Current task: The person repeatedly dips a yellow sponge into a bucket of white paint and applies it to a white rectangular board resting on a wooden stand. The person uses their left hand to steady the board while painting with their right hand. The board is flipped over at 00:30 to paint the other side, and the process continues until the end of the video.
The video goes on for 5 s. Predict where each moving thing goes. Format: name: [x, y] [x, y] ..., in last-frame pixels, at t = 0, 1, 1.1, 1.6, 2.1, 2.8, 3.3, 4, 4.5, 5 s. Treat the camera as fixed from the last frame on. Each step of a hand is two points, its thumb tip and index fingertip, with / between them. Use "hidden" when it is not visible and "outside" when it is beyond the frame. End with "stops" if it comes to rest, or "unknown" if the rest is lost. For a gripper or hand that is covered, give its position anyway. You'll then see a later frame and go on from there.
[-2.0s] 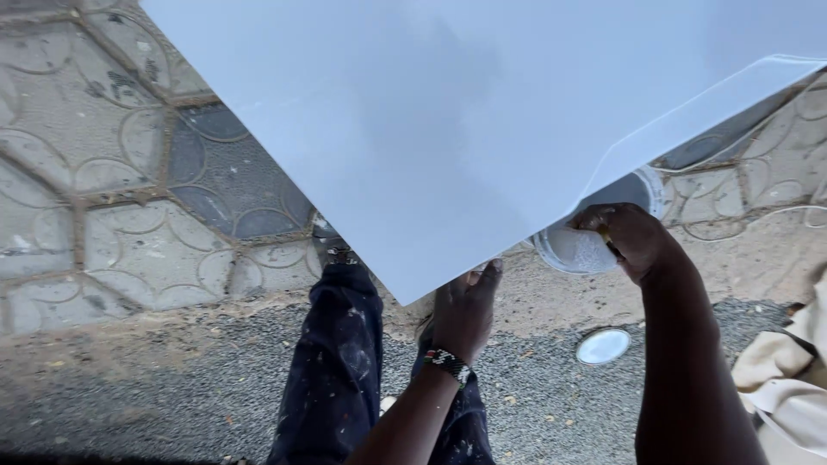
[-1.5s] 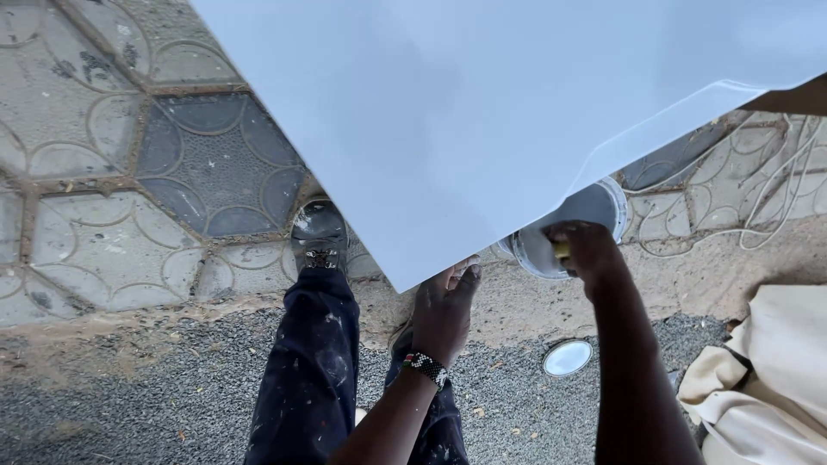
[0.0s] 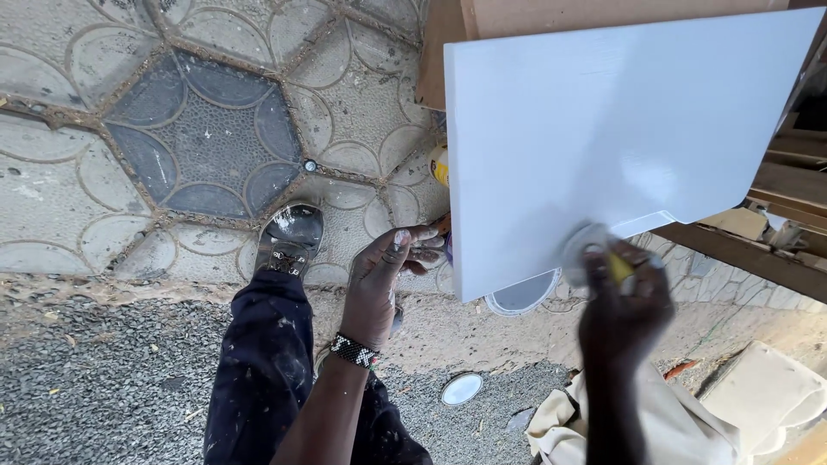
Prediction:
yellow paint-soaked sponge: [600, 258] [669, 234] [625, 241] [628, 218] [619, 187] [422, 220] outside [510, 262] [513, 355] [514, 285]
left hand: [405, 237]/[434, 229] [382, 211]/[427, 214] [382, 209]/[426, 212] [377, 195]/[424, 193] [363, 183]/[425, 175] [354, 171]/[415, 163] [336, 181]/[407, 171] [287, 212]/[357, 195] [379, 227]/[405, 223] [481, 271]/[481, 266]
right hand: [595, 250]/[616, 248] [660, 222]/[680, 237] [620, 232]/[635, 243] [625, 209]/[633, 209] [614, 171]/[622, 171] [416, 223]/[427, 202] outside [446, 142]/[441, 153] [513, 344]/[517, 353] [518, 281]/[517, 275]

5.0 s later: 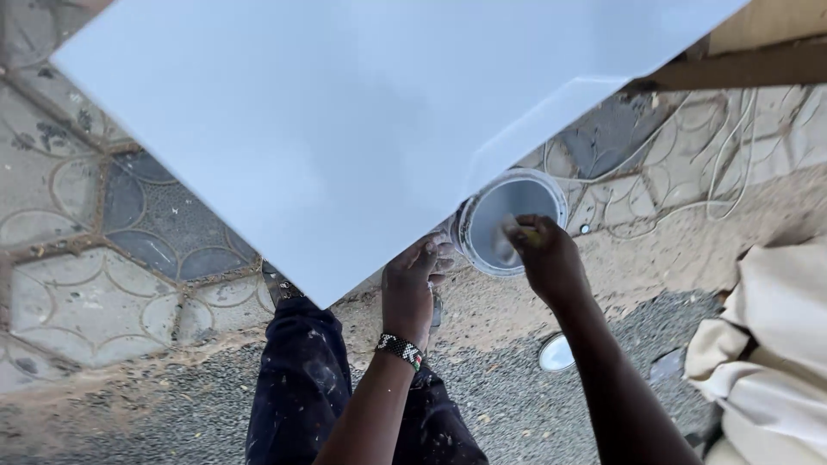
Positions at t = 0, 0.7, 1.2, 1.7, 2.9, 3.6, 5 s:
yellow paint-soaked sponge: [512, 236] [489, 212] [489, 236] [482, 246] [628, 136] [577, 134] [519, 173]
left hand: [434, 243]/[443, 235] [439, 231]/[437, 228] [449, 227]/[449, 225] [443, 230]/[448, 228] [455, 215]/[472, 203] [429, 223]/[447, 204] [428, 228]/[453, 213]
right hand: [509, 232]/[515, 223] [491, 215]/[494, 222] [506, 229]/[493, 229] [489, 231]/[479, 230] [622, 147]/[654, 132] [578, 131]/[588, 116] [522, 183]/[522, 154]

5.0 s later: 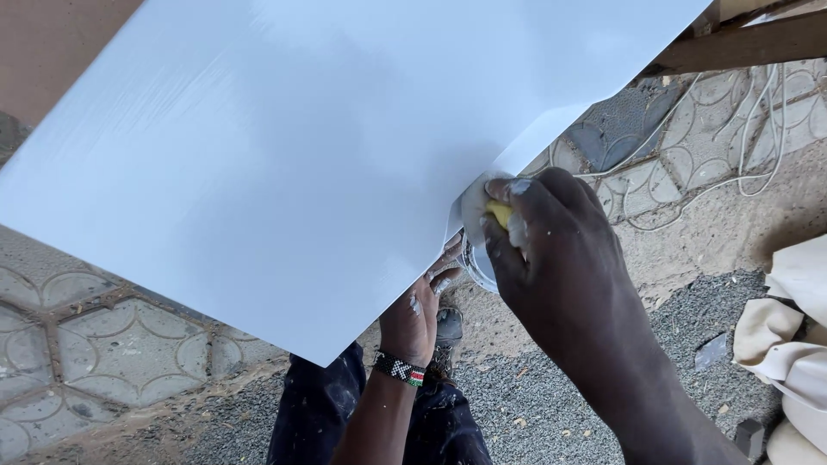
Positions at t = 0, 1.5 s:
yellow paint-soaked sponge: [491, 211] [529, 173]
left hand: [419, 258]/[445, 238] [416, 233]/[438, 204]
right hand: [494, 222]/[493, 190] [518, 175]/[533, 168]

